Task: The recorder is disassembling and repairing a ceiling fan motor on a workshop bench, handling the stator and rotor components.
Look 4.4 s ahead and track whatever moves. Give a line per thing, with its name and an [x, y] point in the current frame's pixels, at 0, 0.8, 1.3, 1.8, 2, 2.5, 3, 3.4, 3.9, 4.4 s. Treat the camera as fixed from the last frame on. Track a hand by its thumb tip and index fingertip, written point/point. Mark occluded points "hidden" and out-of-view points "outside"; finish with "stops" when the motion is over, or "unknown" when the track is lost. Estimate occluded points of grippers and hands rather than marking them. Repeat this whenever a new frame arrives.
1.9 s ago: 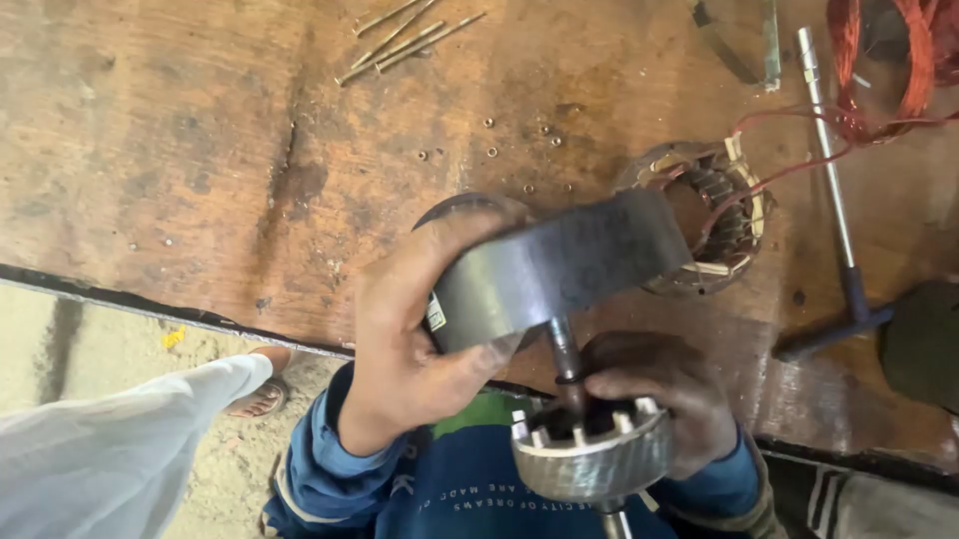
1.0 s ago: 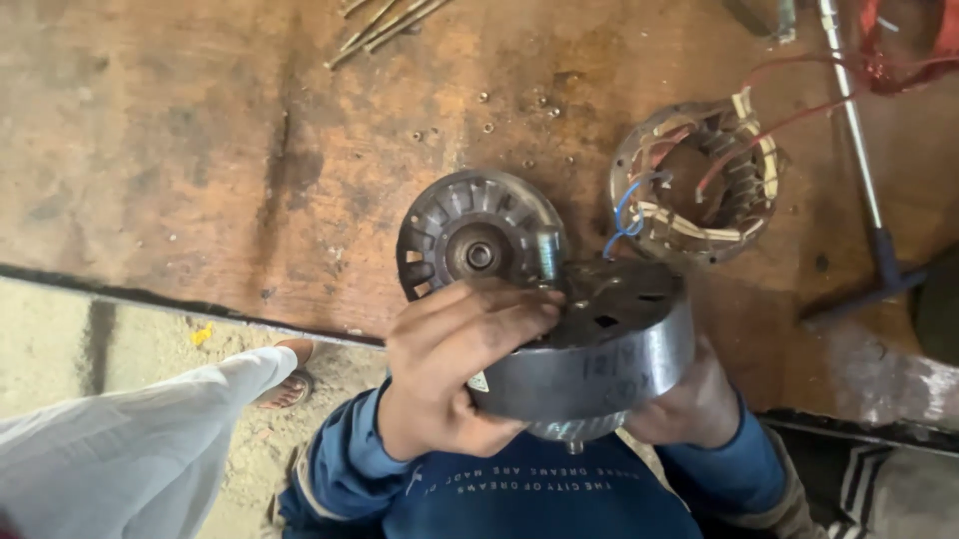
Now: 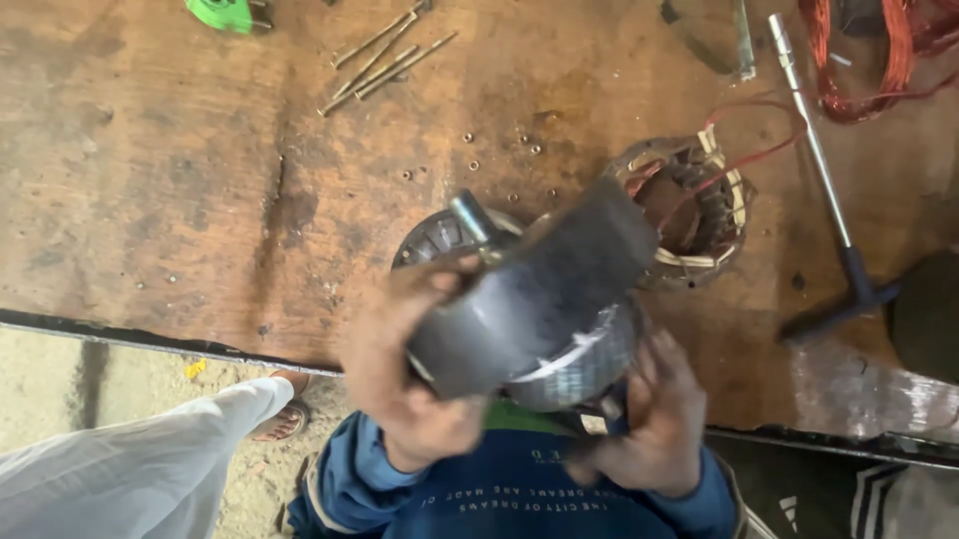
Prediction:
black motor end cover with handwriting: [532, 287] [485, 213] [619, 271] [691, 339] [704, 319] [734, 291] [698, 256] [684, 256] [909, 266] [926, 203]
metal rotor with shaft: [572, 359] [498, 297] [594, 366] [659, 410] [687, 373] [680, 283] [755, 284] [745, 274] [808, 267] [855, 211]
left hand: [451, 374]/[441, 279] [389, 261]/[402, 198] [512, 290]/[535, 219] [688, 343]/[707, 259] [723, 330]/[709, 225] [715, 359]/[713, 256] [651, 255]/[687, 230] [599, 228]/[650, 221] [749, 294]/[757, 213] [584, 345]/[587, 290]
right hand: [581, 475]/[660, 321] [679, 391]/[662, 302] [861, 393]/[856, 368] outside/[954, 459] outside outside [804, 410]/[865, 383] [815, 401]/outside [795, 240]/[818, 133] [744, 188]/[795, 117]

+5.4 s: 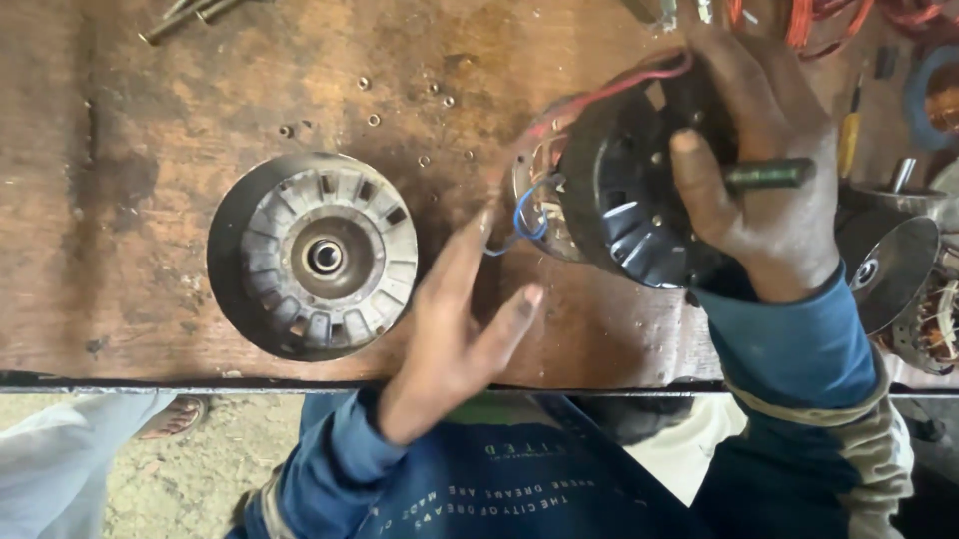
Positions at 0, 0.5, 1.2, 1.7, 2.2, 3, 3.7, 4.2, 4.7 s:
black motor end cover with handwriting: [659, 177] [667, 175] [653, 95] [763, 144] [877, 236] [667, 199] [622, 145] [601, 146] [590, 159]
metal rotor with shaft: [757, 175] [752, 158] [722, 161] [704, 163] [883, 234] [746, 215] [730, 133] [704, 130] [698, 140]
copper-wound stator with lead wires: [557, 183] [557, 183] [557, 183] [557, 183] [594, 140] [621, 158] [539, 158] [532, 161] [529, 171]
right hand: [680, 137]/[709, 37] [679, 127]/[742, 34] [659, 121]/[681, 61] [752, 103]/[775, 20] [753, 140]/[780, 100] [727, 164]/[712, 126] [686, 89]/[681, 28] [644, 89]/[616, 48] [632, 107]/[644, 34]

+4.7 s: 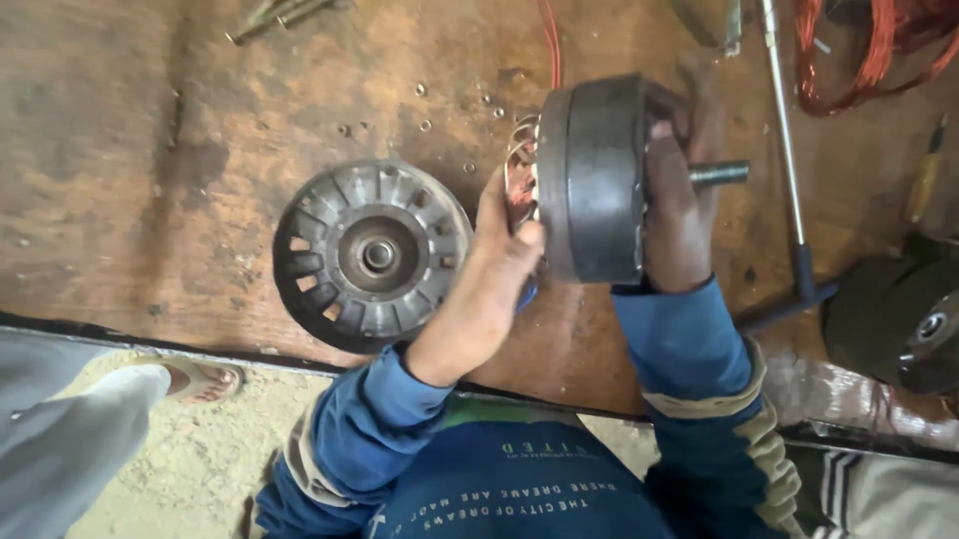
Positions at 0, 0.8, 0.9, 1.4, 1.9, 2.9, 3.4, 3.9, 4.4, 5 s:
black motor end cover with handwriting: [607, 180] [774, 229] [792, 254] [905, 263] [927, 277] [824, 239] [917, 217] [839, 193] [725, 167] [739, 187]
metal rotor with shaft: [716, 174] [728, 230] [730, 237] [737, 270] [727, 268] [790, 257] [790, 275] [691, 273] [651, 245] hidden
copper-wound stator with lead wires: [542, 183] [687, 215] [687, 232] [786, 263] [780, 270] [790, 256] [835, 257] [744, 249] [688, 227] [703, 242]
motor end cover with red label: [373, 256] [373, 256] [373, 256] [373, 256] [373, 256] [373, 256] [373, 256] [373, 256] [373, 256] [408, 276]
left hand: [542, 228]/[522, 156] [679, 328]/[639, 174] [702, 349]/[690, 206] [742, 384]/[787, 312] [696, 234]/[680, 189] [758, 249]/[710, 168] [757, 275]/[715, 168] [673, 240]/[682, 158] [473, 414]/[456, 346] [331, 285]/[313, 260]
right hand: [654, 133]/[675, 64] [777, 291]/[731, 228] [832, 350]/[787, 292] [798, 315]/[878, 251] [802, 299]/[852, 238] [846, 269]/[794, 217] [899, 302]/[884, 232] [723, 269]/[836, 208] [668, 265]/[760, 189] [727, 235]/[758, 162]

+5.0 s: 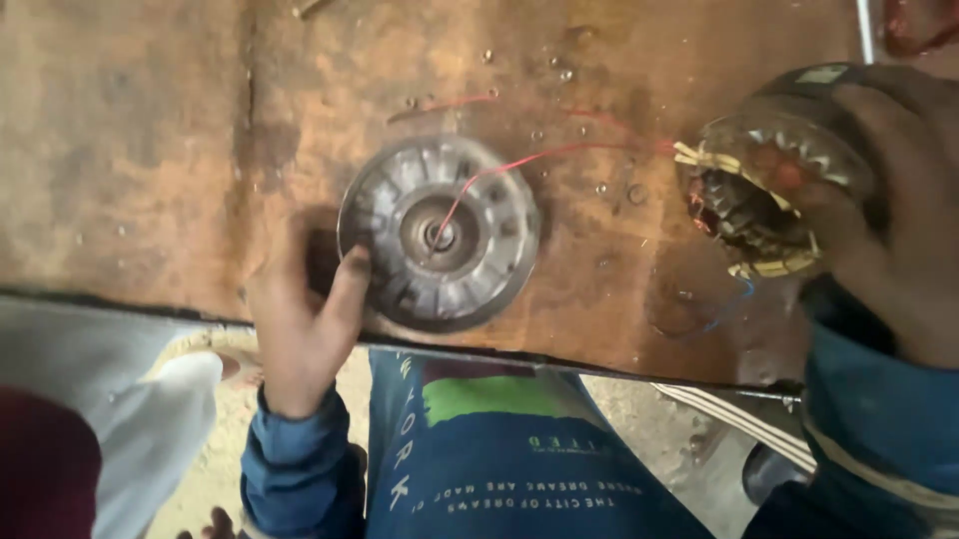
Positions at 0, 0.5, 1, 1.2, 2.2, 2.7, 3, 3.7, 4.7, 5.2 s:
black motor end cover with handwriting: [817, 105] [821, 84] outside stops
copper-wound stator with lead wires: [767, 187] [773, 169] outside stops
motor end cover with red label: [436, 234] [426, 253] [412, 254] [400, 259] [369, 270] [345, 262] [353, 256] [373, 236] [379, 226] [269, 260]
left hand: [363, 246]/[344, 221] [346, 258]/[320, 236] [339, 253]/[315, 236] [325, 252]/[303, 234] [284, 255]/[279, 249] [267, 259]/[248, 231] [275, 242]/[262, 224] [313, 209]/[279, 171] [280, 243]/[263, 199] [190, 327]/[143, 250]
right hand: [798, 181]/[842, 90] [817, 132]/[823, 93] [571, 147]/[557, 70] [544, 166]/[530, 96] [589, 233]/[553, 201] [606, 196]/[569, 170] [548, 195]/[528, 156] [586, 247]/[563, 193] [622, 215]/[612, 178] [567, 253]/[539, 196]

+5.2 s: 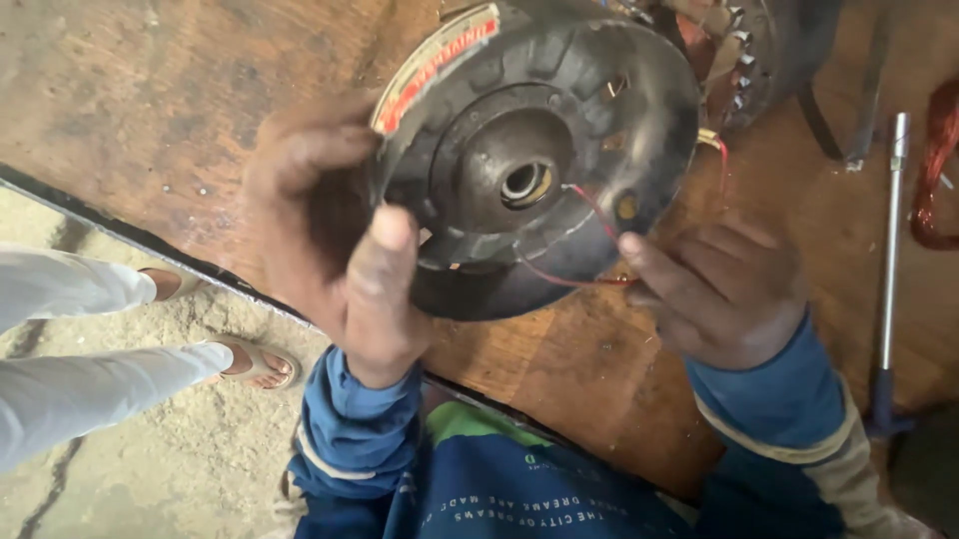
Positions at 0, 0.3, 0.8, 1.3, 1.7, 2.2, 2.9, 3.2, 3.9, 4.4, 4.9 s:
motor end cover with red label: [532, 165] [534, 135] [536, 129] [557, 132] [566, 136] [605, 113] [634, 128] [634, 140] [646, 173] [655, 188] [647, 190]
left hand: [393, 215]/[355, 152] [382, 118]/[383, 88] [392, 130]/[383, 93] [418, 145]/[394, 87] [437, 145]/[410, 84] [490, 131]/[451, 54] [532, 131]/[505, 59] [486, 126]/[507, 55] [635, 293]/[576, 140] [628, 286]/[591, 148] [630, 288]/[593, 145]
right hand: [626, 287]/[629, 226] [584, 292]/[579, 248] [626, 240]/[601, 214] [496, 289]/[487, 237] [540, 240]/[523, 192] [550, 194]/[565, 143] [531, 213]/[531, 172] [538, 204]/[532, 156] [595, 252]/[593, 199] [600, 245]/[599, 218] [583, 259]/[590, 228]

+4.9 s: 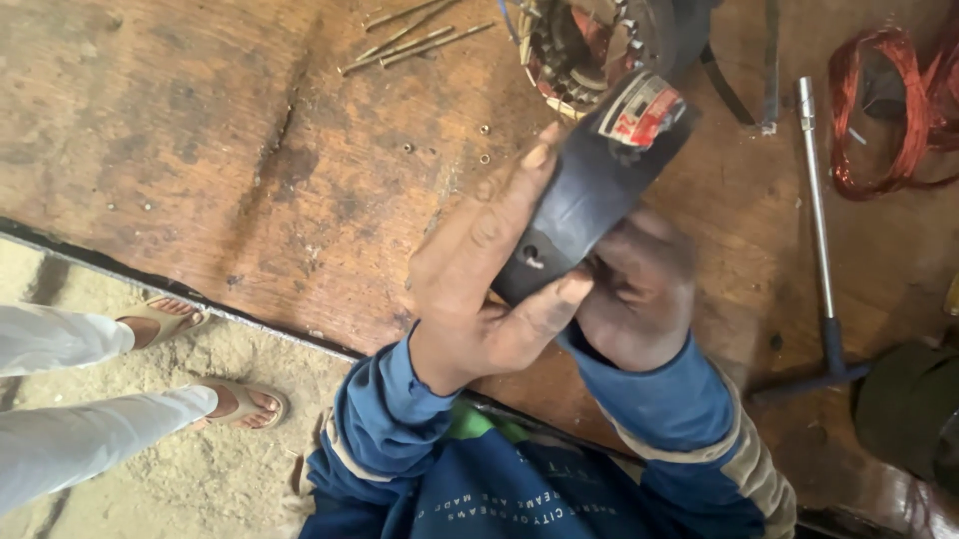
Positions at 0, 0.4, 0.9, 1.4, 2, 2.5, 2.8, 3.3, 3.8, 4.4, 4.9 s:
motor end cover with red label: [593, 186] [582, 184] [583, 169] [605, 184] [559, 122] [541, 131] [567, 135] [576, 138] [566, 145] [574, 156] [572, 166]
left hand: [592, 280]/[538, 151] [581, 281]/[519, 144] [544, 260]/[495, 133] [578, 301]/[511, 155] [433, 148]/[424, 45] [407, 122]/[428, 46] [441, 130]/[451, 48] [460, 151]/[444, 54] [511, 213]/[441, 92] [539, 241]/[486, 119] [552, 249]/[504, 129]
right hand: [552, 257]/[555, 226] [568, 231]/[563, 218] [566, 227]/[578, 209] [564, 264]/[551, 229] [518, 168]/[523, 139] [519, 137]/[533, 93] [526, 156]/[542, 117] [519, 167]/[540, 136] [537, 185]/[513, 170] [520, 248]/[512, 189] [543, 240]/[554, 145]

